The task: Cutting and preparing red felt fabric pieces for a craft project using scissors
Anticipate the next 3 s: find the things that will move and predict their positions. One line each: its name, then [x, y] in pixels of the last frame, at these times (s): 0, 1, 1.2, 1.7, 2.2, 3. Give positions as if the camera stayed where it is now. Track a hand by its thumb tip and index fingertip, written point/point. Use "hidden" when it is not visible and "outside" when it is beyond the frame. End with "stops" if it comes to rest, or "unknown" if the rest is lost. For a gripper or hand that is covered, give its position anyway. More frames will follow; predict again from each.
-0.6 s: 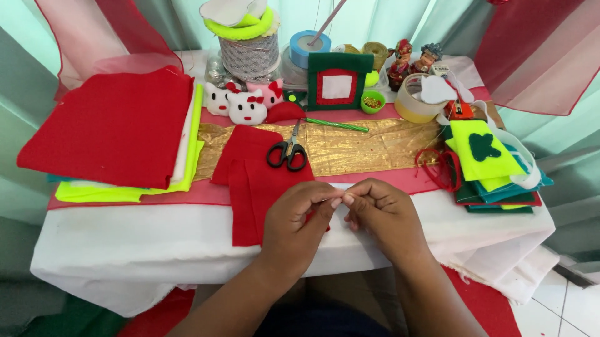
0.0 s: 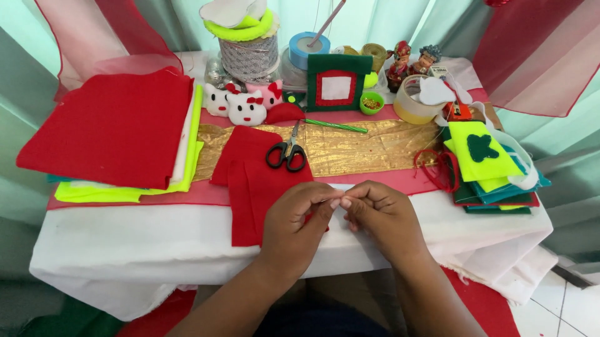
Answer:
thin dark sewing thread: [342, 196] [345, 199] [348, 201] [348, 201] [350, 203] [370, 201]
left hand: [335, 201]/[341, 193] [336, 203]/[343, 196] [338, 204]/[345, 198] [341, 206]/[348, 202] [343, 210]/[351, 207] [336, 203]/[347, 200]
right hand: [343, 201]/[341, 205] [353, 201]/[344, 198] [357, 198]/[345, 200] [354, 199]/[348, 201] [354, 198]/[349, 204] [414, 181]/[416, 190]

